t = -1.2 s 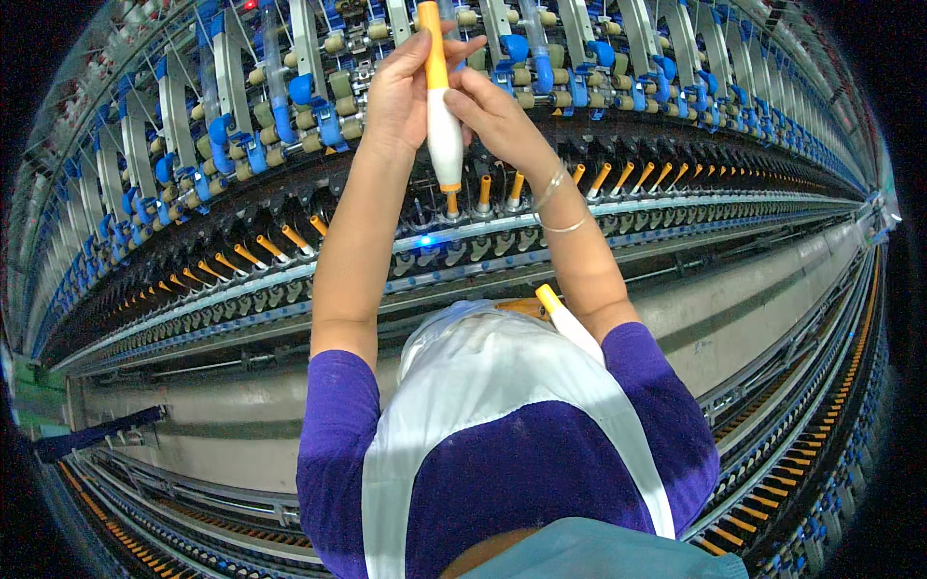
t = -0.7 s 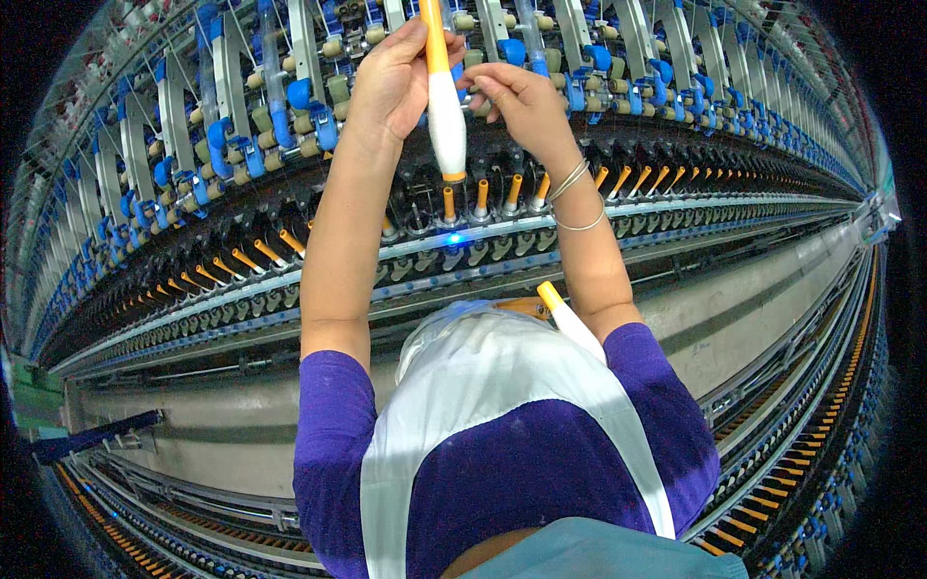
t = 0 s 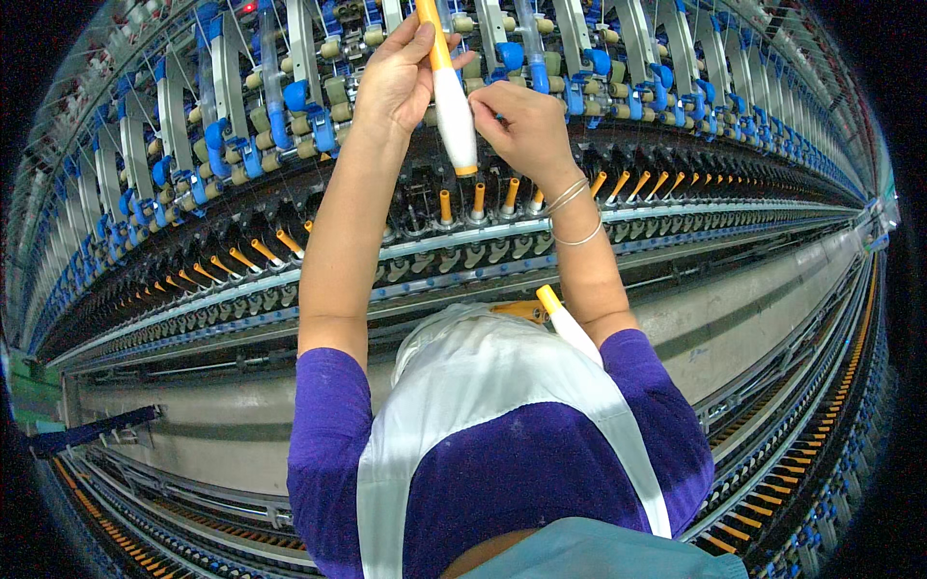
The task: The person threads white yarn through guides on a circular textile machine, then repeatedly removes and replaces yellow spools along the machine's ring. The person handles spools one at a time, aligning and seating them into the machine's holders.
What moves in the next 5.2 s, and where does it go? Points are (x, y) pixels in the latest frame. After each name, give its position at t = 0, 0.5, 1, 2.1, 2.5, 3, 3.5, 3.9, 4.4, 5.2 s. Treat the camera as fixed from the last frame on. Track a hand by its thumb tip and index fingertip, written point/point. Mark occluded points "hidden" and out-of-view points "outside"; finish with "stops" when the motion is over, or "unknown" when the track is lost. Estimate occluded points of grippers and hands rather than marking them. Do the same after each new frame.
yellow spool with white yarn: (448, 87) (447, 87) (412, 113) (404, 129) (436, 139) (417, 186) (456, 199) (474, 241) (477, 257) (459, 252)
left hand: (423, 28)/(434, 16) (440, 31)/(443, 23) (390, 35)/(423, 46) (432, 124)/(430, 129) (261, 81)/(302, 66) (384, 166)/(445, 171) (451, 191)/(465, 180) (473, 260)/(480, 220) (476, 259)/(493, 242) (462, 257)/(480, 239)
right hand: (483, 103)/(477, 97) (484, 106)/(475, 97) (461, 162)/(444, 173) (437, 202)/(445, 190) (464, 220)/(435, 227) (452, 189)/(434, 159) (484, 159)/(490, 156) (533, 200)/(534, 210) (634, 264)/(627, 258) (656, 281)/(654, 274)

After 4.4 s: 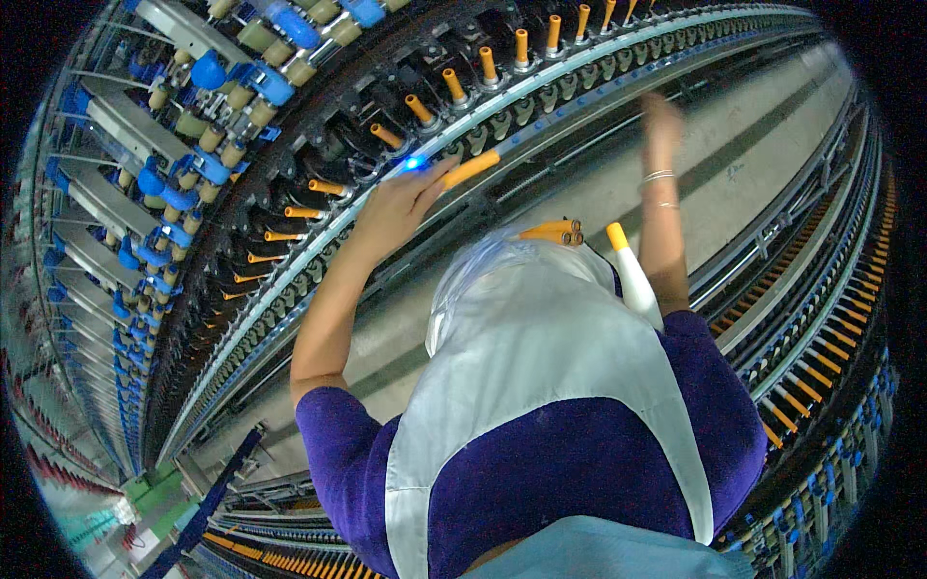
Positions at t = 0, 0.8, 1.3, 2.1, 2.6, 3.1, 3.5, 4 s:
yellow spool with white yarn: (442, 182) (421, 184) (406, 196) (401, 171) (367, 213) (423, 154) (414, 162) (348, 327)
left hand: (441, 185)/(452, 157) (427, 187)/(438, 157) (412, 198)/(421, 168) (418, 174)/(415, 155) (390, 204)/(392, 194) (455, 155)/(434, 147) (442, 159)/(427, 156) (362, 324)/(354, 310)
right hand: (636, 109)/(625, 103) (669, 124)/(664, 115) (684, 102)/(679, 96) (438, 209)/(437, 215) (438, 230)/(428, 225) (538, 158)/(537, 148) (439, 176)/(434, 180) (428, 172)/(436, 167)

